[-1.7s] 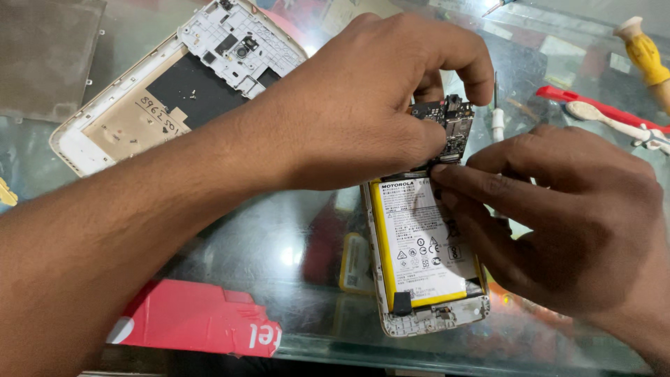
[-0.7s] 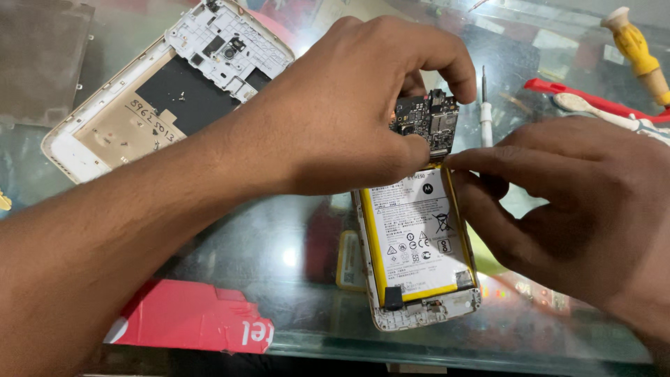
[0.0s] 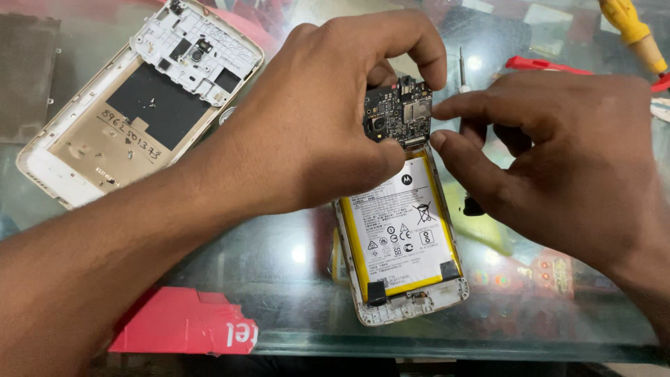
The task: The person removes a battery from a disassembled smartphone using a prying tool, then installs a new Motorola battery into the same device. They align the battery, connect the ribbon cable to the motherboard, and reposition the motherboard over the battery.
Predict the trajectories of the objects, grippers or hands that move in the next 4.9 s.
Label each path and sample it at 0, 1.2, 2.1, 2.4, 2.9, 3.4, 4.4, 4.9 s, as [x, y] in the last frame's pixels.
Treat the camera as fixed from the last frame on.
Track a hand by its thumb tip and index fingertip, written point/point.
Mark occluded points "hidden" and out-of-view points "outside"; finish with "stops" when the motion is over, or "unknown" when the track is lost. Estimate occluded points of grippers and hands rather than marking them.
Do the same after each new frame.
black phone motherboard: [400, 114] [384, 104] [387, 106] [383, 107] [387, 111] [384, 109] [388, 111] [384, 105]
opened smartphone with Motorola battery: [396, 222] [390, 214] [388, 216] [384, 217] [384, 219] [380, 217] stops
left hand: [385, 148]/[419, 85] [378, 141]/[409, 73] [386, 145]/[413, 81] [378, 146]/[405, 83] [402, 146]/[428, 77] [383, 145]/[414, 91] [383, 143]/[413, 86] [391, 129]/[415, 83]
right hand: [444, 142]/[441, 109] [426, 126]/[432, 126] [427, 130]/[431, 127] [424, 131]/[428, 128] [423, 134]/[426, 134] [424, 134]/[428, 132] [423, 136]/[431, 137] [423, 136]/[427, 133]

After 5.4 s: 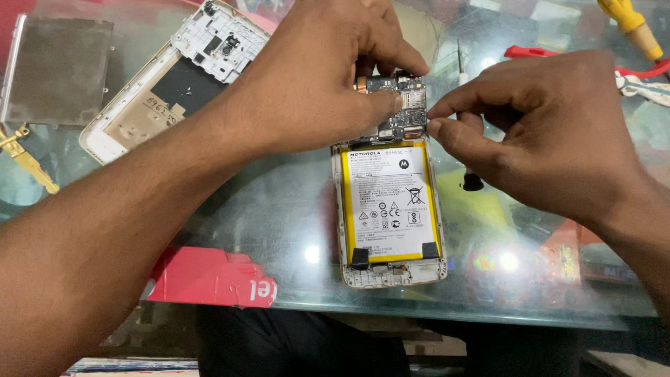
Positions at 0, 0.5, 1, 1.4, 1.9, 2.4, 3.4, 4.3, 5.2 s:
black phone motherboard: [396, 111] [391, 111] [390, 113] [389, 114] [390, 125] [387, 114] [384, 113] [386, 112] [393, 113]
left hand: [392, 106]/[413, 75] [368, 116]/[393, 84] [361, 100]/[387, 73] [355, 94]/[372, 76] [360, 101]/[376, 96] [353, 100]/[359, 56] [344, 96]/[369, 85] [360, 85]/[375, 78] [343, 112]/[364, 100]
right hand: [445, 125]/[447, 115] [445, 136]/[437, 114] [439, 145]/[431, 125] [438, 149]/[420, 115] [436, 156]/[421, 138] [453, 294]/[388, 135] [438, 298]/[400, 155] [450, 284]/[397, 147] [448, 153]/[426, 136]

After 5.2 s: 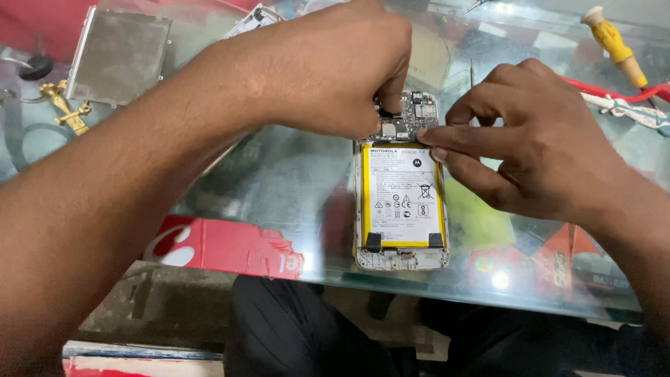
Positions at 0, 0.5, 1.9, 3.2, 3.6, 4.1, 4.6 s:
black phone motherboard: [403, 120] [423, 124] stops
left hand: [357, 115]/[377, 106] [374, 137]/[385, 108] [363, 135]/[370, 115] [386, 156]/[396, 145] [384, 156]/[404, 142] [370, 146]/[402, 141] [370, 145]/[409, 141]
right hand: [450, 161]/[431, 144] [456, 155]/[439, 136] [450, 183]/[430, 163] [457, 167]/[435, 153] [461, 155]/[441, 141] [456, 167]/[430, 149] [465, 141]/[453, 128]

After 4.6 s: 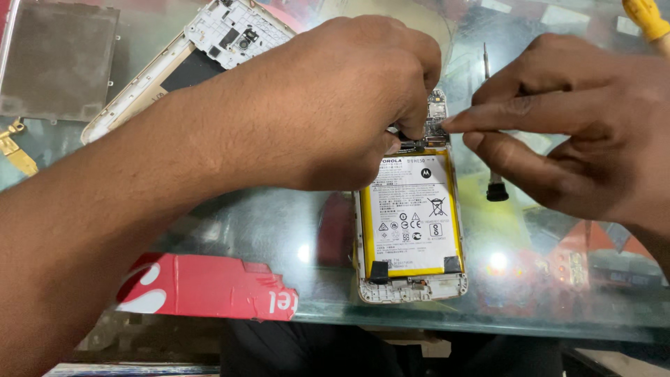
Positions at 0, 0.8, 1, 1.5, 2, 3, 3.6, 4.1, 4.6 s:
right hand: [473, 134]/[461, 120] [458, 157]/[441, 148] [456, 157]/[447, 146] [461, 162]/[443, 144] [477, 147]/[464, 132] [468, 151]/[461, 131] [461, 166]/[446, 151] [463, 159]/[441, 147] [469, 151]/[459, 133]

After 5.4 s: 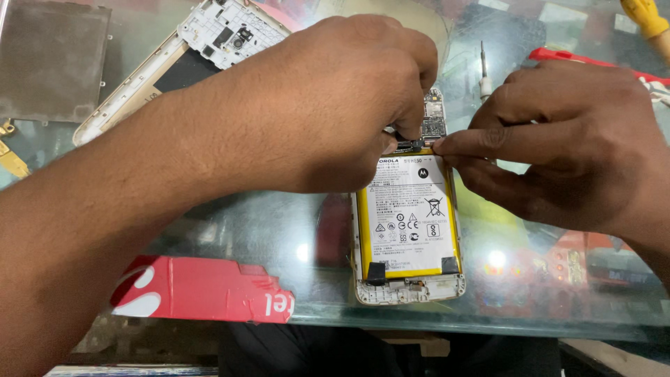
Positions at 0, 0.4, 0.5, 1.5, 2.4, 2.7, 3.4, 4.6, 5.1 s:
small black charging board: hidden hidden hidden hidden hidden hidden [325, 104] [419, 51] [419, 34]
left hand: [366, 143]/[405, 140] [363, 142]/[406, 138] [365, 143]/[404, 140] [364, 147]/[405, 140] [372, 131]/[389, 127] [381, 113]/[404, 104] [324, 52]/[335, 43] [421, 30]/[433, 23] [431, 39]/[454, 13]
right hand: [463, 161]/[448, 148] [456, 168]/[450, 153] [454, 167]/[448, 152] [475, 132]/[458, 117] [470, 129]/[457, 115] [471, 125]/[461, 110] [493, 45]/[496, 42] [652, 105]/[660, 87] unknown

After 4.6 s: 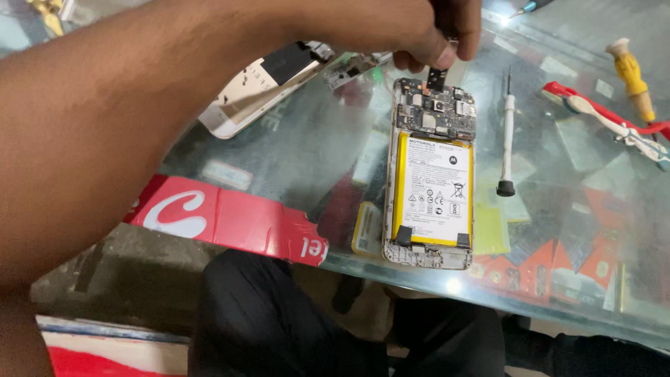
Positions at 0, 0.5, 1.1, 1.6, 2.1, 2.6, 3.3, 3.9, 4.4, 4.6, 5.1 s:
small black charging board: [439, 73] [441, 60] [453, 82] [443, 118] [455, 132] [458, 148] [466, 154] [473, 158] [505, 151] stops
white toothbrush with blue bristles: [613, 127] [613, 127] [613, 127] [623, 101] [501, 124] [500, 132] [564, 115] [547, 228] [614, 181] [606, 173] [605, 178]
left hand: [445, 56]/[454, 53] [451, 65]/[473, 49] [436, 107]/[480, 71] [426, 140]/[466, 105] [441, 161]/[470, 121] [440, 170]/[489, 124] [439, 185]/[498, 123] [451, 191]/[496, 130] [476, 154]/[470, 164] [478, 148]/[470, 167] [477, 149]/[464, 170]

